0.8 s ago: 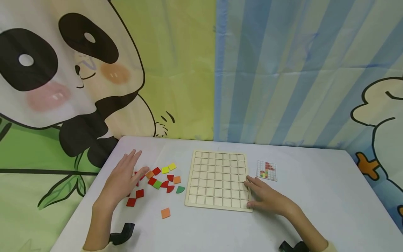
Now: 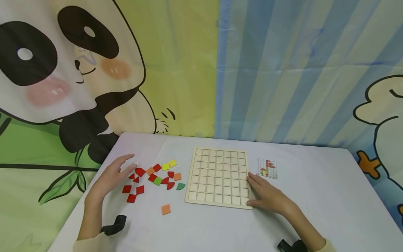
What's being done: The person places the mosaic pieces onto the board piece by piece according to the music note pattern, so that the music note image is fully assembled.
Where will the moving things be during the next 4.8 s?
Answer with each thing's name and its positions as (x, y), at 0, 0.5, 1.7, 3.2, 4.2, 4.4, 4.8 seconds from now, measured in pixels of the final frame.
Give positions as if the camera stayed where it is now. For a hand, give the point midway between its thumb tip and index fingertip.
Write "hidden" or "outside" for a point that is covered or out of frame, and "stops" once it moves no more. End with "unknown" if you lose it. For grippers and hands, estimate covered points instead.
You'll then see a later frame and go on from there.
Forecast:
red square tile: (140, 172) (140, 172) (145, 166) (164, 162) (182, 170) (187, 169) (211, 151)
left hand: (133, 162) (140, 175) (145, 169) (164, 164) (180, 171) (186, 170) (209, 151)

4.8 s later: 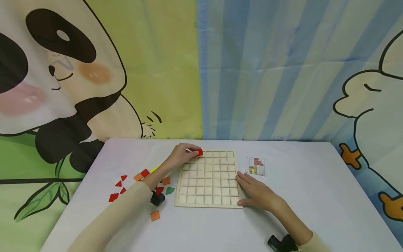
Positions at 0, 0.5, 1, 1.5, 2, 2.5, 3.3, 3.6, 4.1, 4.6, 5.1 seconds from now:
red square tile: (199, 152) (208, 151) stops
red square tile: (145, 173) (145, 173) (145, 173) (145, 173) (145, 173) (145, 173) (145, 173) (145, 173) (144, 172) (143, 166) (197, 162)
left hand: (198, 152) (207, 149) (209, 151) (208, 151) (208, 153) (209, 156) (170, 200) (161, 196) (146, 176) (143, 170) (196, 166)

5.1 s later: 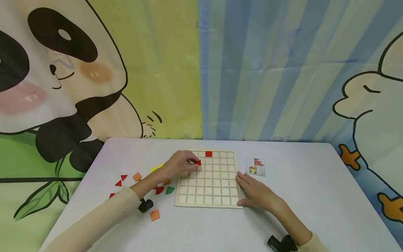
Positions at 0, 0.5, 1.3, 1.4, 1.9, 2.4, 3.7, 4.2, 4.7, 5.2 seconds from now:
red square tile: (198, 162) (209, 160) stops
red square tile: (118, 206) (118, 206) (118, 206) (118, 206) (118, 206) (118, 206) (122, 214) (172, 196) (209, 171) (209, 166)
left hand: (196, 166) (209, 165) (210, 169) (211, 178) (177, 212) (119, 211) (120, 222) (172, 201) (207, 174) (204, 172)

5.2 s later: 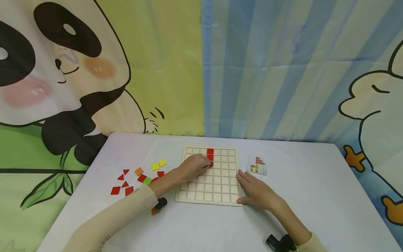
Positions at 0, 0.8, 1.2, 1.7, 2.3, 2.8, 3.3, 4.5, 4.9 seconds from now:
orange square tile: (167, 176) (167, 176) (167, 176) (167, 176) (168, 176) (172, 174) (207, 174) (210, 171) (210, 171)
left hand: (205, 169) (207, 172) (186, 197) (151, 174) (165, 181) (173, 177) (206, 177) (209, 175) (207, 179)

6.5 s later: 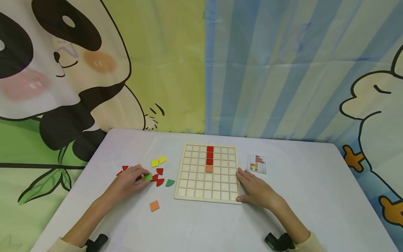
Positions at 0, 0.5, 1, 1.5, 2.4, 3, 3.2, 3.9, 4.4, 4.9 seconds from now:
green square tile: (148, 178) (194, 186) (209, 180) (209, 176) stops
orange square tile: (139, 166) (139, 166) (139, 166) (139, 166) (139, 166) (139, 166) (138, 168) (137, 167) (186, 181) (208, 188)
left hand: (148, 181) (192, 191) (207, 186) (208, 180) (203, 186) (137, 168) (137, 170) (137, 171) (184, 184) (207, 192)

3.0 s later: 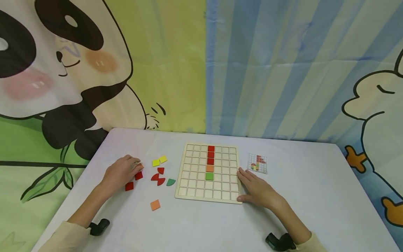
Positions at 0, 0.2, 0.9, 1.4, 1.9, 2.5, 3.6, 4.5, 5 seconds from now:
orange square tile: (140, 167) (139, 167) (138, 166) (187, 180) (209, 187) (209, 184) stops
left hand: (138, 167) (138, 169) (138, 170) (185, 184) (208, 192) (210, 187) (173, 199) (157, 176) (162, 173)

